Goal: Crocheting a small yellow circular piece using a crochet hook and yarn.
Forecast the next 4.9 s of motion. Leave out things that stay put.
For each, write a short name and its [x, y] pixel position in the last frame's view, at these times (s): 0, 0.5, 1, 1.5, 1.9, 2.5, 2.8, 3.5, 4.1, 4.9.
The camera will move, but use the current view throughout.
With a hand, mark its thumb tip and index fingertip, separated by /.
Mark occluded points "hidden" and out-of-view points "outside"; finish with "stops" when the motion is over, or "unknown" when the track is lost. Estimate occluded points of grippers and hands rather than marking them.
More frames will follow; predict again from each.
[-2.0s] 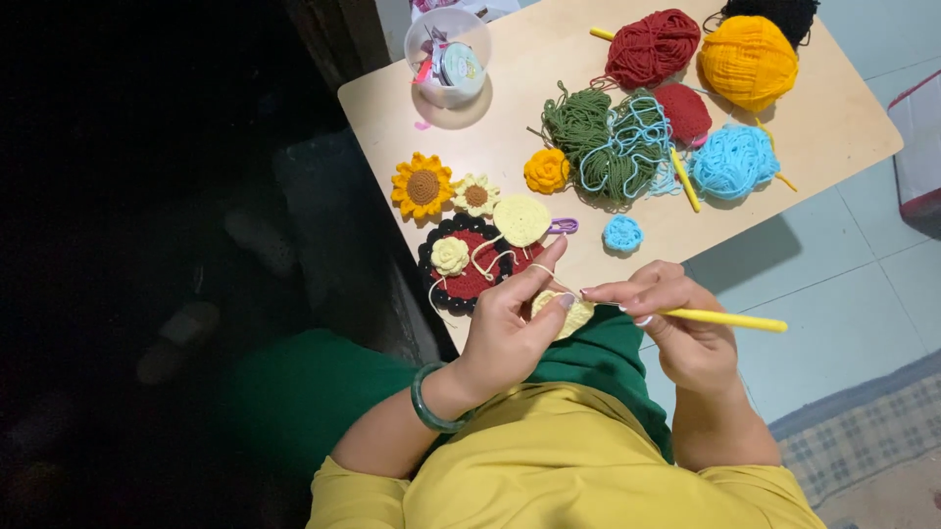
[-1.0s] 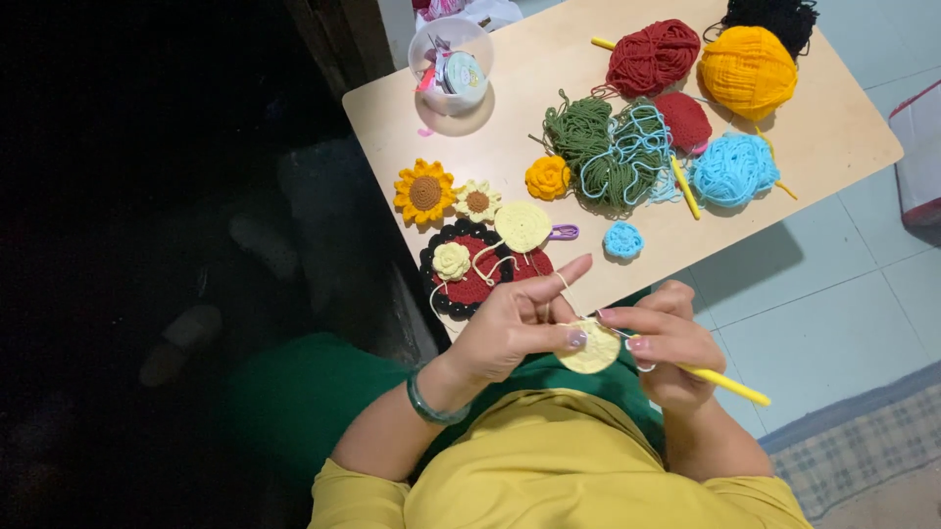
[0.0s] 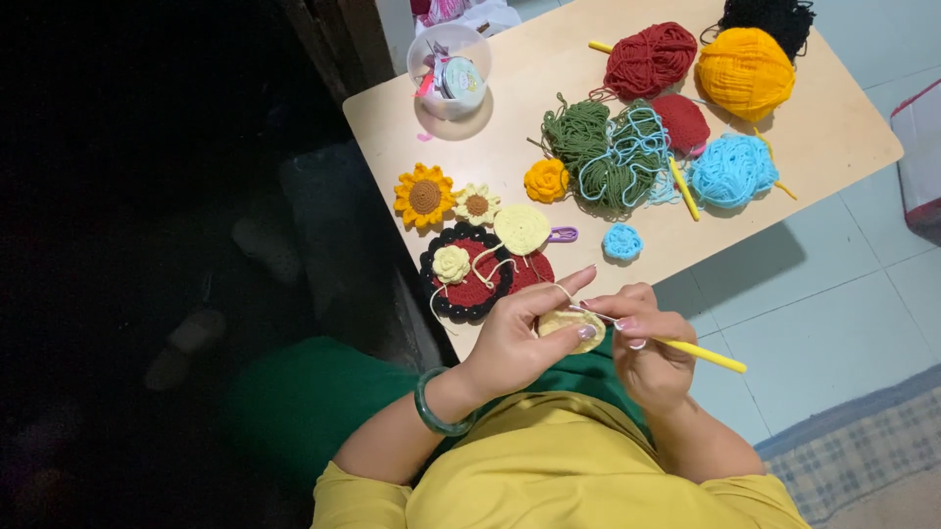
yellow-handled crochet hook: [668, 341] [646, 375] [679, 335] [688, 336] [657, 338] [683, 341] [693, 338] [682, 303] [660, 336] [660, 290]
pale yellow crochet circle in progress: [572, 329] [579, 335] [565, 328] [561, 336] [570, 326] [570, 327] [564, 336] [608, 327] [572, 306] [569, 328]
left hand: [590, 333]/[591, 271] [600, 333]/[595, 276] [585, 327]/[585, 263] [584, 335]/[592, 280] [586, 326]/[588, 280] [590, 322]/[588, 269] [591, 329]/[601, 283] [595, 332]/[589, 262] [583, 309]/[578, 264] [572, 319]/[576, 270]
right hand: [639, 344]/[622, 336] [615, 354]/[599, 359] [655, 338]/[634, 337] [666, 342]/[650, 343] [623, 326]/[611, 333] [657, 345]/[638, 339] [668, 341]/[651, 342] [663, 303]/[653, 300] [624, 311]/[605, 319] [643, 293]/[630, 297]

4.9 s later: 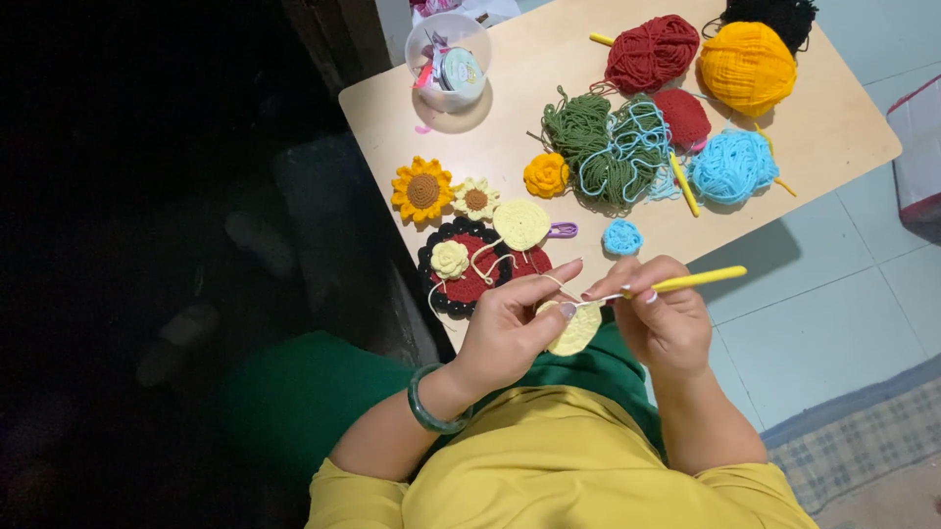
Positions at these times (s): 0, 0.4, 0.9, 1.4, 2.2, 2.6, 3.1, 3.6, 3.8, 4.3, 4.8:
yellow-handled crochet hook: [662, 287] [686, 303] [648, 281] [648, 281] [691, 326] [648, 373] [688, 360] [672, 339] [684, 333] [664, 331] [659, 349]
pale yellow crochet circle in progress: [569, 325] [568, 327] [574, 323] [574, 326] [568, 329] [563, 310] [577, 334] [590, 337] [598, 334] [574, 331] [581, 327]
left hand: [573, 316]/[576, 267] [572, 314]/[585, 283] [576, 320]/[580, 259] [576, 323]/[579, 259] [574, 318]/[586, 277] [578, 306]/[584, 297] [587, 326]/[591, 270] [595, 341]/[604, 306] [608, 343]/[620, 303] [597, 355]/[593, 272] [592, 330]/[577, 264]
right hand: [644, 290]/[631, 294] [649, 305]/[637, 310] [639, 282]/[626, 284] [642, 282]/[628, 284] [640, 320]/[626, 324] [610, 338]/[592, 334] [650, 338]/[622, 345] [640, 339]/[625, 333] [657, 336]/[635, 330] [637, 333]/[621, 330] [643, 348]/[610, 343]

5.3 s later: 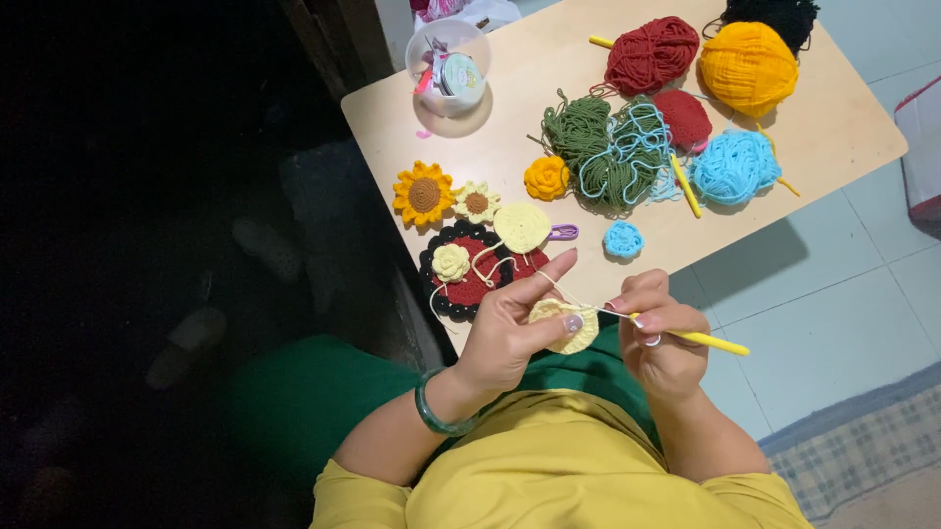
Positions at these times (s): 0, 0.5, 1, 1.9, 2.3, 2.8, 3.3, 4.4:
yellow-handled crochet hook: [673, 331] [678, 334] [681, 345] [663, 361] [674, 345] [676, 344] [676, 345] [675, 364]
pale yellow crochet circle in progress: [565, 325] [556, 332] [554, 330] [582, 338] [551, 333] [576, 334] [557, 334] [604, 325]
left hand: [583, 327]/[571, 259] [574, 334]/[577, 271] [571, 333]/[579, 269] [601, 334]/[597, 275] [588, 336]/[590, 277] [599, 336]/[597, 273] [587, 335]/[595, 276] [594, 314]/[609, 292]
right hand: [652, 336]/[635, 330] [659, 337]/[642, 336] [652, 344]/[638, 351] [652, 357]/[609, 354] [648, 348]/[633, 346] [653, 344]/[636, 342] [651, 341]/[634, 342] [648, 347]/[622, 341]

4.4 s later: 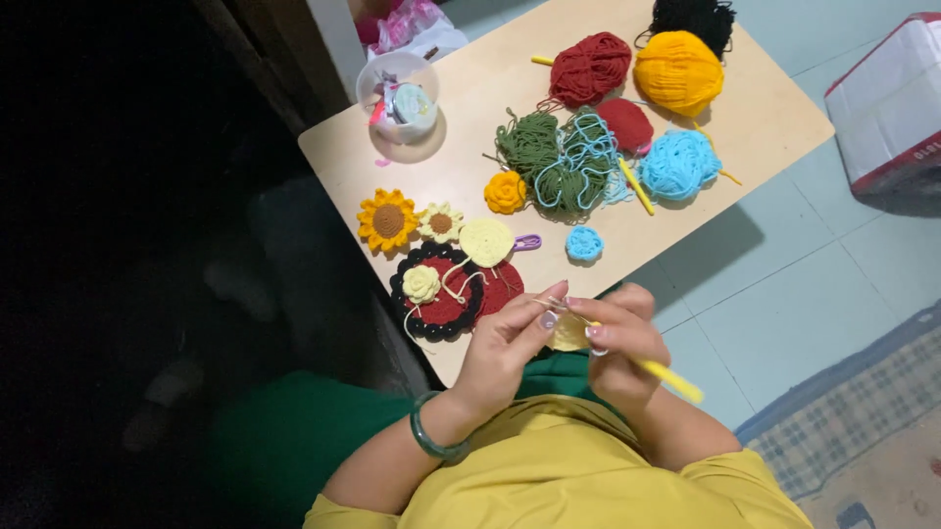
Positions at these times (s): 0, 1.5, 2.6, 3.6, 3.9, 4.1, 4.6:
yellow-handled crochet hook: [635, 357] [633, 299] [645, 321] [608, 368] [635, 328] [637, 323] [631, 308]
pale yellow crochet circle in progress: [566, 328] [533, 342] [536, 323] [551, 331] [535, 323] [532, 324] [531, 330]
left hand: [555, 319]/[567, 295] [542, 339]/[550, 325] [545, 324]/[554, 310] [565, 327]/[558, 282] [551, 322]/[542, 272] [550, 322]/[544, 271] [549, 331]/[552, 285]
right hand: [608, 344]/[585, 342] [603, 310]/[587, 315] [616, 317]/[593, 320] [574, 342]/[565, 348] [610, 324]/[592, 322] [611, 322]/[595, 320] [622, 311]/[607, 313]

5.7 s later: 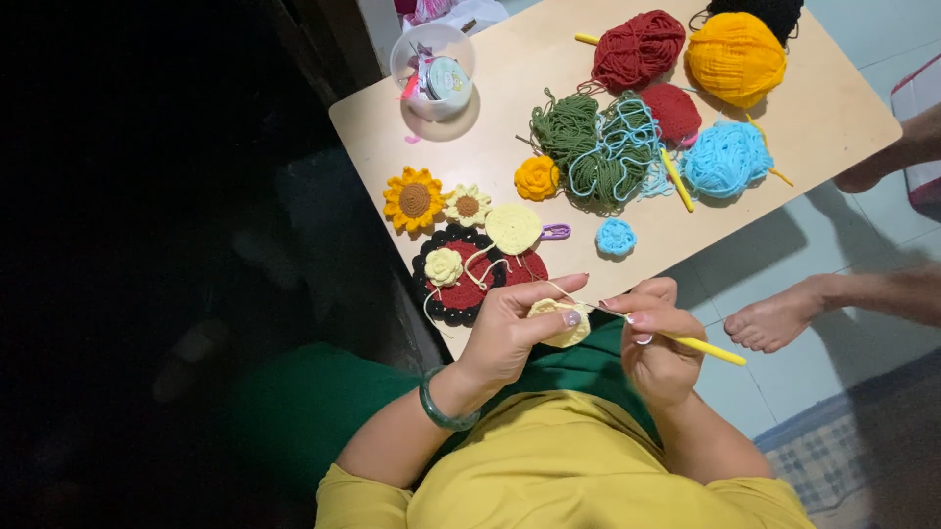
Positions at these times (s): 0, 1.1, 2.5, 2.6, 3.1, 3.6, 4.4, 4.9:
yellow-handled crochet hook: [670, 334] [666, 329] [652, 299] [646, 293] [599, 207] [553, 153] [535, 140] [543, 146]
pale yellow crochet circle in progress: [559, 322] [576, 328] [570, 320] [570, 316] [559, 276] [551, 230] [543, 219] [544, 223]
left hand: [583, 319]/[580, 274] [590, 329]/[584, 275] [593, 321]/[592, 296] [589, 318]/[586, 294] [554, 255]/[559, 261] [535, 209]/[543, 216] [526, 197]/[532, 213] [528, 197]/[532, 212]
right hand: [642, 330]/[628, 327] [648, 329]/[632, 325] [635, 296]/[625, 296] [625, 292]/[615, 287] [565, 236]/[570, 194] [561, 220]/[562, 220] [546, 237]/[558, 240] [548, 244]/[557, 248]

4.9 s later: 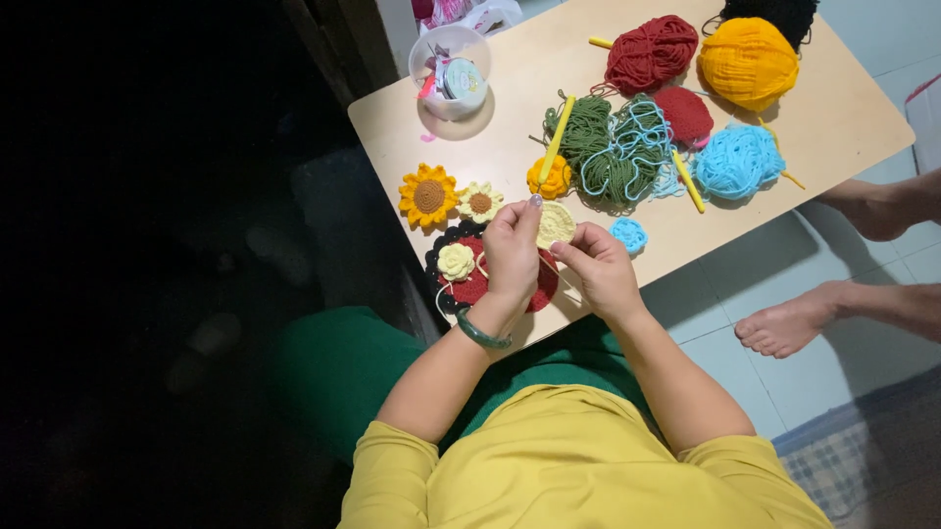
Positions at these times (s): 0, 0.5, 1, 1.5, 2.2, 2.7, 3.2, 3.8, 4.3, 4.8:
yellow-handled crochet hook: [553, 148] [585, 154] [660, 289] [640, 339] [639, 284] [654, 283] [633, 338] [640, 283] [663, 308] [642, 356]
pale yellow crochet circle in progress: [553, 225] [565, 235] [569, 294] [565, 303] [561, 274] [589, 315] [566, 292] [565, 308] [550, 309] [545, 300]
left hand: [537, 198]/[541, 214] [558, 205]/[560, 218] [595, 294]/[597, 265] [577, 309]/[579, 296] [560, 280]/[556, 214] [565, 315]/[551, 308] [575, 293]/[567, 245] [562, 300]/[565, 263] [557, 304]/[561, 282] [549, 294]/[557, 271]
right hand: [556, 246]/[565, 250] [571, 244]/[570, 229] [614, 288]/[620, 277] [589, 314]/[601, 310] [592, 268]/[593, 256] [622, 291]/[617, 279] [588, 289]/[578, 287] [610, 289]/[605, 280] [613, 312]/[606, 307] [582, 322]/[578, 319]

